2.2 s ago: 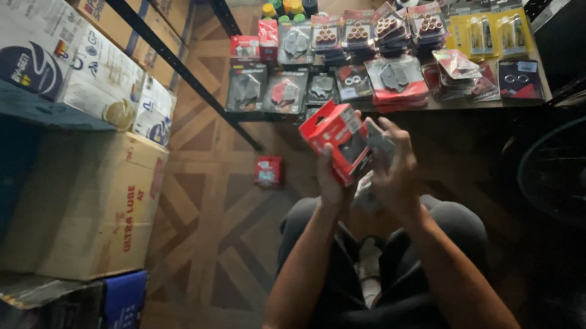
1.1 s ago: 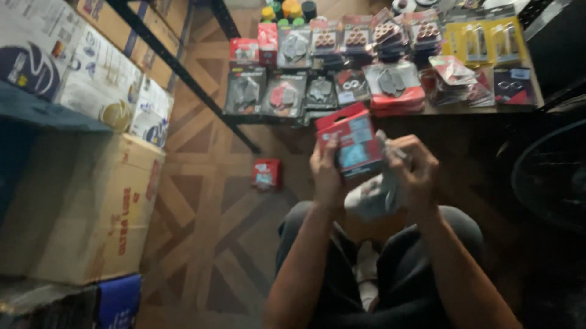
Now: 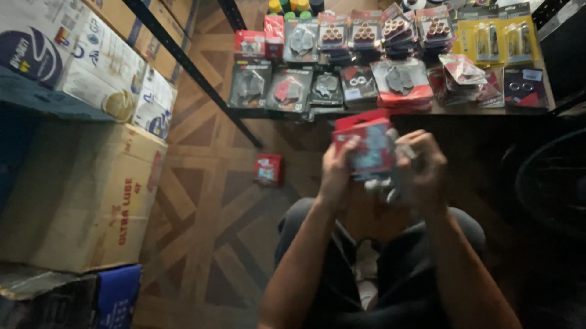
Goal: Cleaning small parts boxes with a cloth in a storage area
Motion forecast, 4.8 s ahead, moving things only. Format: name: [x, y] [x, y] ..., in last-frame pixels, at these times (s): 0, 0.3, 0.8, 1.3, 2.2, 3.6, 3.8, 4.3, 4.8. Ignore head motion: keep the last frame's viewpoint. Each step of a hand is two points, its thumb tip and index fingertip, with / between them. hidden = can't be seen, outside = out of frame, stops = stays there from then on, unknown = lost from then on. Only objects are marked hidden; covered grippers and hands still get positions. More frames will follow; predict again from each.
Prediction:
gray cleaning cloth: [396, 169] [409, 150] [397, 164] [387, 168] [381, 156] [373, 142] [374, 141] [385, 146] [370, 163]
wide red parts box with picture: [365, 145] [373, 153] [365, 148] [255, 156] [260, 170] hidden hidden [261, 165] [261, 165]
slim red parts box: [274, 27] [274, 27] [274, 27] [274, 27] [274, 27] [266, 21] [270, 23] [308, 64] [367, 131]
left hand: [357, 138]/[357, 141] [367, 142]/[364, 144] [360, 141]/[358, 141] [250, 149]/[239, 152] [253, 171]/[240, 169] [277, 40]/[260, 28] [274, 33]/[264, 21] [306, 88]/[312, 81] [352, 127]/[358, 111]
right hand: [397, 159]/[400, 149] [405, 141]/[408, 143] [399, 143]/[401, 140] [391, 148]/[393, 147] [383, 145]/[384, 140] [374, 132]/[373, 129] [375, 131]/[375, 126] [388, 125]/[387, 122] [359, 165]/[359, 151]

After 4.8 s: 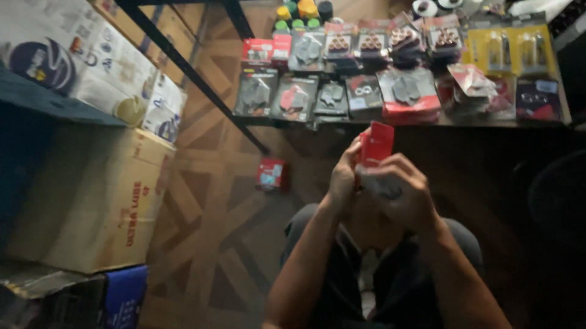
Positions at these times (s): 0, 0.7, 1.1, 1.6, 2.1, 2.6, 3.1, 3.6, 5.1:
gray cleaning cloth: [380, 181] [374, 197] [395, 174] [390, 163] [405, 159] [398, 159] [386, 174] [368, 185] [395, 180]
slim red parts box: [377, 149] [364, 154] [371, 163] [370, 178] [376, 170] [378, 169] [377, 158] [341, 155] [367, 167]
left hand: [362, 143]/[369, 127] [347, 150]/[352, 139] [368, 152]/[375, 145] [366, 152]/[373, 150] [380, 165]/[382, 146] [365, 148]/[375, 147] [365, 141]/[377, 145] [323, 141]/[340, 134] [366, 154]/[363, 148]
right hand: [370, 183]/[370, 169] [356, 191]/[362, 190] [382, 162]/[386, 160] [382, 163]/[385, 154] [399, 155]/[401, 148] [383, 159]/[393, 157] [377, 170]/[383, 170] [361, 184]/[368, 182] [389, 166]/[390, 164]

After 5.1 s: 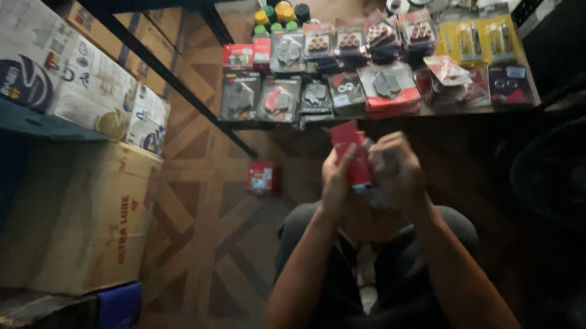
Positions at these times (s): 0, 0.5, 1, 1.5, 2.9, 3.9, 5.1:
gray cleaning cloth: [380, 166] [364, 174] [388, 169] [365, 169] [378, 178] [391, 178] [383, 166]
slim red parts box: [352, 155] [325, 155] [343, 145] [354, 149] [370, 156] [291, 160] [286, 180]
left hand: [351, 144]/[347, 138] [312, 144]/[333, 138] [351, 158]/[332, 130] [354, 156]/[345, 135] [362, 165]/[357, 147] [301, 176]/[278, 155] [290, 201]/[289, 190]
right hand: [373, 154]/[374, 152] [349, 167]/[352, 171] [394, 144]/[398, 146] [354, 168]/[355, 157] [368, 158]/[371, 157] [385, 156]/[388, 156] [378, 151]/[380, 148]

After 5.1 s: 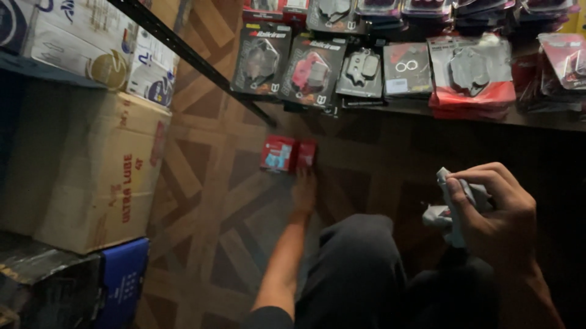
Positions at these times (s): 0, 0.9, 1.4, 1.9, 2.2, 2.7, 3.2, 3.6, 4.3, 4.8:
gray cleaning cloth: [455, 207] [455, 190] [458, 181] [468, 183] [457, 195] [443, 229] [456, 205] [441, 230] [459, 232] [439, 220]
slim red parts box: [296, 4] [296, 4] outside outside [329, 86] [412, 181] [421, 189] [423, 179] [444, 217] [427, 187]
left hand: [309, 181]/[309, 168] [285, 2]/[276, 4] [299, 9]/[271, 3] outside [343, 107]/[351, 102] [389, 142]/[408, 145] [404, 161]/[423, 152] [403, 159]/[421, 159] [422, 168]/[440, 172] [421, 171]/[423, 161]
right hand: [452, 184]/[457, 180] [453, 169]/[455, 166] [454, 162]/[457, 159] [468, 162]/[469, 158] [504, 159]/[494, 157] [440, 204]/[446, 195] [443, 193]/[449, 178] [434, 214]/[434, 202] [457, 200]/[459, 201] [437, 205]/[443, 196]

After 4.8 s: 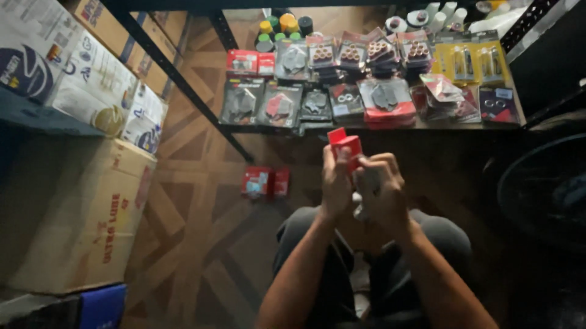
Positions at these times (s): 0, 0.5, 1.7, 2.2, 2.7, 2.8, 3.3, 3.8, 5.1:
gray cleaning cloth: [364, 183] [378, 189] [379, 173] [368, 183] [371, 189] [367, 184] [382, 177] [356, 189] [366, 191]
slim red parts box: [346, 154] [359, 169] [356, 178] [349, 166] [353, 171] [353, 171] [362, 175] [346, 168] [357, 177]
left hand: [346, 152]/[350, 150] [344, 148]/[354, 153] [350, 157]/[356, 157] [340, 155]/[349, 153] [340, 149]/[354, 153] [339, 158]/[343, 161] [356, 160]/[355, 149] [343, 159]/[339, 155] [348, 156]/[352, 156]
right hand: [360, 171]/[364, 166] [383, 149]/[381, 149] [371, 171]/[368, 158] [361, 181]/[357, 172] [361, 168]/[357, 163] [358, 181]/[355, 175] [373, 164]/[381, 151] [350, 186]/[342, 169] [351, 185]/[356, 166]

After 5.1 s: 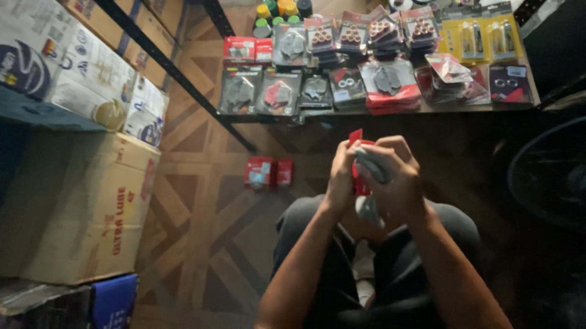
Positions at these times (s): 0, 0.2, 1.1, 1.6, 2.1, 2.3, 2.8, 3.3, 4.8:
gray cleaning cloth: [370, 178] [364, 182] [369, 171] [369, 178] [373, 162] [381, 174] [378, 175] [366, 159] [369, 159]
slim red parts box: [361, 163] [346, 154] [333, 144] [339, 142] [335, 150] [356, 157] [357, 159] [353, 151] [355, 157]
left hand: [352, 141]/[355, 141] [339, 137]/[345, 141] [321, 132]/[336, 138] [326, 130]/[342, 134] [331, 138]/[338, 126] [356, 157]/[353, 125] [347, 144]/[362, 159] [345, 140]/[344, 139] [329, 131]/[344, 149]
right hand: [354, 171]/[359, 152] [349, 185]/[351, 164] [357, 158]/[359, 152] [363, 154]/[366, 151] [371, 150]/[374, 145] [368, 150]/[371, 144] [361, 170]/[361, 146] [362, 158]/[361, 153] [358, 158]/[359, 151]

